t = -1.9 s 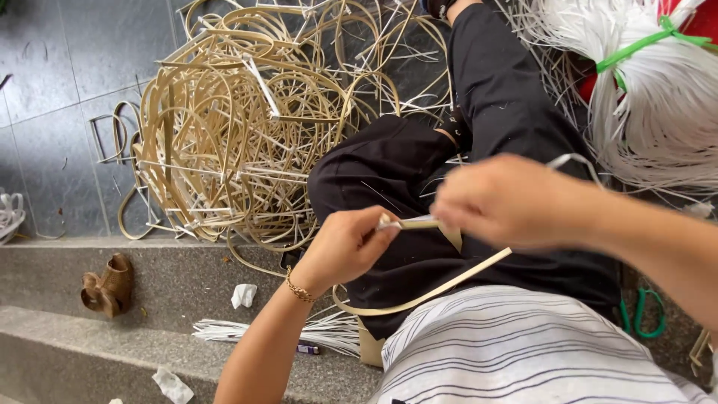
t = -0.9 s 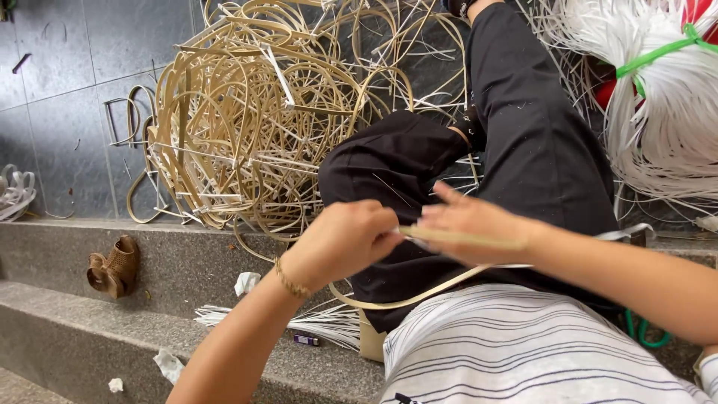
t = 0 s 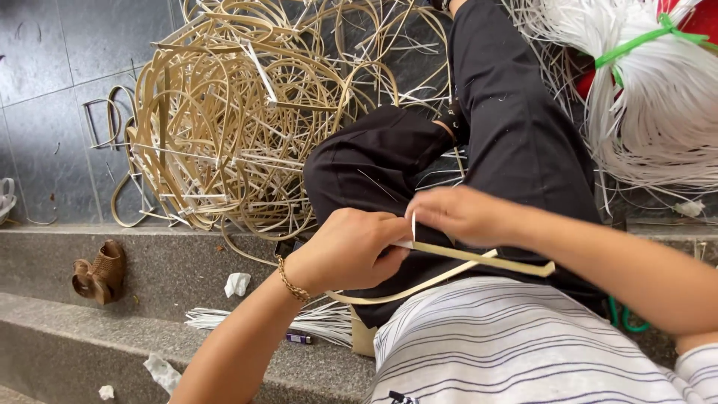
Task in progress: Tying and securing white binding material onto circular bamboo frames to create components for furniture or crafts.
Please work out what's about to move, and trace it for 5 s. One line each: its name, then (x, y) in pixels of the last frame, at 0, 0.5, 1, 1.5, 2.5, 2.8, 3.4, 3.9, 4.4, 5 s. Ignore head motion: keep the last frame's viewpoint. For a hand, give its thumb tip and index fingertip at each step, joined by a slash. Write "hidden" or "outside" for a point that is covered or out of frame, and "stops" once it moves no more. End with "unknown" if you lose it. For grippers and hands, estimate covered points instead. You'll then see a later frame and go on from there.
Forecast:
D-shaped bamboo frame: (429, 248) (431, 256) (427, 250) (421, 240) (426, 250) (430, 252) (425, 239) (441, 264) (435, 247) (433, 243)
white binding strip: (413, 228) (421, 221) (417, 239) (410, 240) (419, 220) (424, 238) (423, 213) (431, 256) (431, 235) (434, 212)
left hand: (404, 254)/(404, 246) (411, 256)/(409, 253) (415, 260)/(400, 251) (411, 251)/(399, 252) (413, 253)/(395, 254) (415, 250)/(409, 247) (413, 243)/(394, 247) (428, 270)/(420, 258) (423, 244)/(423, 241) (425, 246)/(406, 249)
right hand: (420, 225)/(415, 229) (428, 216)/(424, 226) (423, 238)/(416, 243) (444, 252)/(446, 255) (434, 213)/(431, 218) (428, 241)/(426, 250) (437, 215)/(439, 216) (436, 243)/(427, 259) (438, 239)/(436, 249) (449, 209)/(449, 215)

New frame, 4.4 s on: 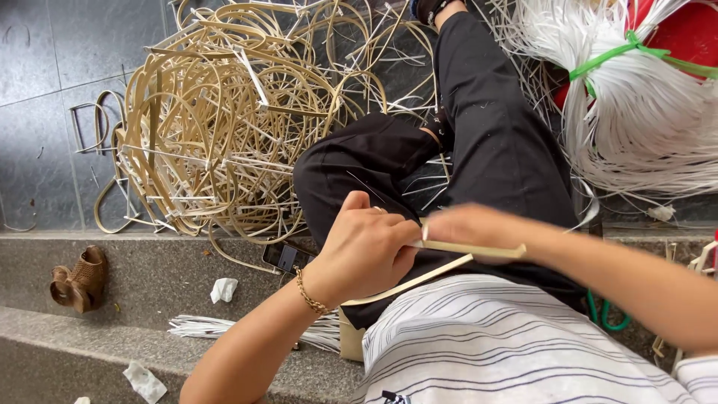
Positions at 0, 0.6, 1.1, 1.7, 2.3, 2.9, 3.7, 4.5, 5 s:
D-shaped bamboo frame: (429, 245) (426, 241) (422, 230) (429, 235) (425, 245) (421, 225) (417, 223) (417, 225) (371, 301)
white binding strip: (424, 235) (427, 211) (428, 223) (427, 249) (426, 217) (425, 247) (422, 245) (423, 243) (430, 248)
left hand: (416, 243)/(417, 240) (419, 244)/(400, 248) (414, 237)/(396, 243) (415, 235)/(406, 237) (420, 250)/(417, 244) (415, 232)/(406, 233) (414, 234)/(406, 231) (415, 236)/(405, 235) (421, 243)/(419, 241)
right hand: (431, 238)/(429, 249) (441, 208)/(441, 215) (448, 234)/(446, 237) (441, 273)/(429, 275) (441, 210)/(442, 220) (448, 273)/(433, 273) (442, 263)/(432, 269) (441, 260)/(434, 265) (439, 260)/(436, 272)

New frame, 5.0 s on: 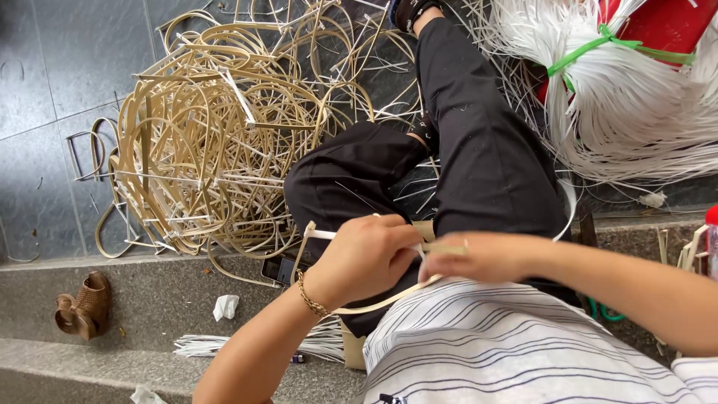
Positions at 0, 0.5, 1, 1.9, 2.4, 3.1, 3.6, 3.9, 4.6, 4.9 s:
D-shaped bamboo frame: (365, 309) (364, 308) (364, 310) (362, 311) (363, 311) (361, 313) (363, 317) (363, 325) (382, 314) (382, 314)
white binding strip: (422, 252) (423, 229) (422, 227) (415, 249) (419, 247) (428, 254) (437, 230) (416, 178) (369, 165) (360, 169)
left hand: (412, 248)/(410, 246) (414, 257)/(409, 252) (414, 252)/(404, 249) (408, 242)/(399, 240) (413, 247)/(412, 243) (415, 244)/(411, 241) (423, 239)/(421, 231) (418, 193)/(416, 187) (407, 215)/(412, 207) (406, 215)/(412, 207)
right hand: (431, 264)/(429, 276) (430, 233)/(430, 243) (434, 239)/(433, 243) (431, 265)/(428, 270) (431, 252)/(431, 264) (441, 270)/(439, 278) (443, 236)/(442, 236) (431, 209)/(425, 197) (423, 238)/(407, 218) (423, 240)/(407, 220)

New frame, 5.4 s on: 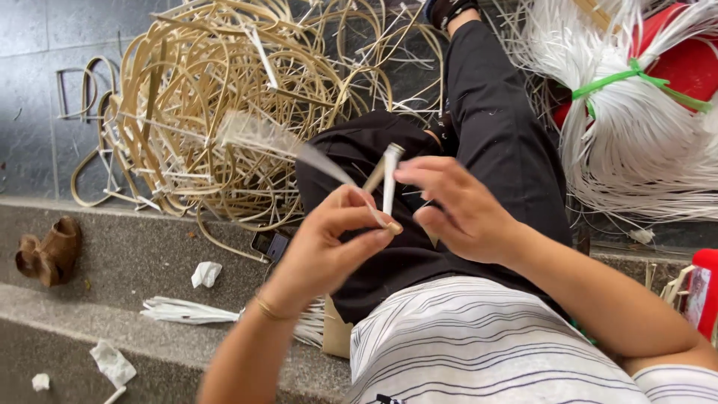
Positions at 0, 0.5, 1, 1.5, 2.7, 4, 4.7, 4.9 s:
D-shaped bamboo frame: (384, 185) (342, 301) (353, 299) (357, 292) (332, 219) (331, 236) stops
white binding strip: (331, 168) (408, 166) (407, 233) (416, 222) (424, 208) (427, 193) (425, 225) (427, 213)
left hand: (382, 224)/(386, 215) (402, 218)/(403, 211) (405, 216)/(405, 210) (408, 219)/(413, 210) (427, 221)/(419, 222) (419, 231)/(414, 226) (420, 232)/(423, 223) (422, 228)/(417, 220)
right hand: (415, 207)/(405, 183) (408, 191)/(404, 199) (413, 240)/(412, 230) (435, 208)/(433, 218) (421, 190)/(422, 210) (438, 195)/(414, 201) (432, 220)/(429, 205) (433, 217)/(423, 199)

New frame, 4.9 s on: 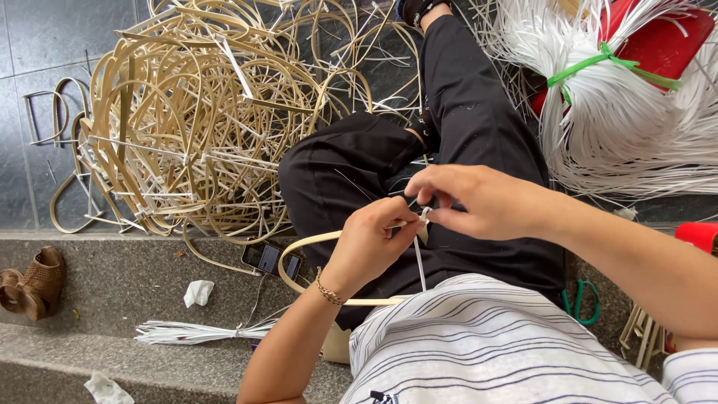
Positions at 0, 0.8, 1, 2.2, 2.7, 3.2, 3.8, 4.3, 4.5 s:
D-shaped bamboo frame: (325, 237) (344, 297) (346, 297) (402, 161) (415, 105) (437, 107) (403, 114) hidden hidden
white binding strip: (425, 213) (406, 223) (407, 219) (333, 148) (359, 132) (410, 167) (371, 168) hidden hidden
green-handled scissors: (579, 295) (579, 295) (579, 295) (579, 295) (597, 245) (531, 220) (495, 224) (577, 267) (569, 298)
left hand: (421, 228)/(415, 220) (401, 227)/(408, 215) (401, 223)/(409, 212) (299, 134)/(314, 136) (339, 138)/(338, 130) (401, 185)/(398, 177) (369, 184)/(366, 181) (289, 165)/(264, 149) (328, 149)/(309, 129)
right hand: (432, 217)/(421, 199) (427, 226)/(410, 219) (415, 224)/(398, 208) (588, 246)/(599, 231) (558, 283)/(585, 243) (491, 246)/(498, 199) (484, 237)/(501, 202) (567, 293)/(595, 276) (551, 266)/(558, 254)

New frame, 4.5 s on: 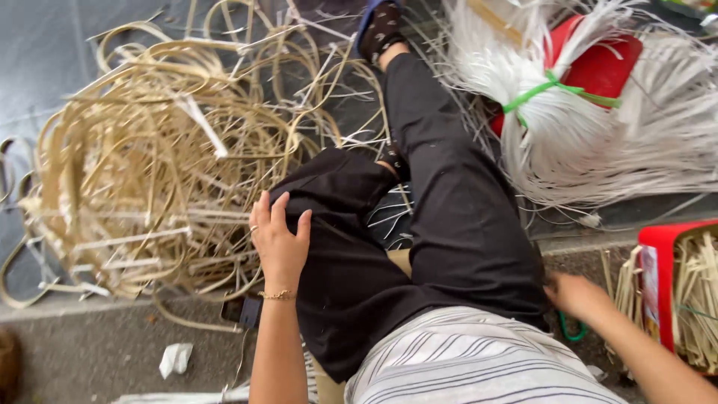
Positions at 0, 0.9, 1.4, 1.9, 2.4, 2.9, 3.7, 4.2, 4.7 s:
bundle of curved bamboo strips: (494, 22) (481, 1) outside (314, 115) (332, 116) (292, 131) (356, 269) (331, 272) (312, 307)
left hand: (306, 213)/(284, 196) (315, 193)/(300, 187) (312, 221)/(295, 215) (327, 140)/(339, 136) (345, 173)/(358, 176) (320, 167)/(333, 181) (368, 299)/(348, 294) (324, 271)/(312, 265) (265, 315)/(257, 307)
right hand: (543, 290)/(548, 276) (448, 72)/(450, 67) (482, 27)/(497, 9) (385, 153)/(379, 145) (423, 25)/(432, 26) outside (484, 192)/(477, 174) (505, 219)/(498, 200) (481, 230)/(471, 209)

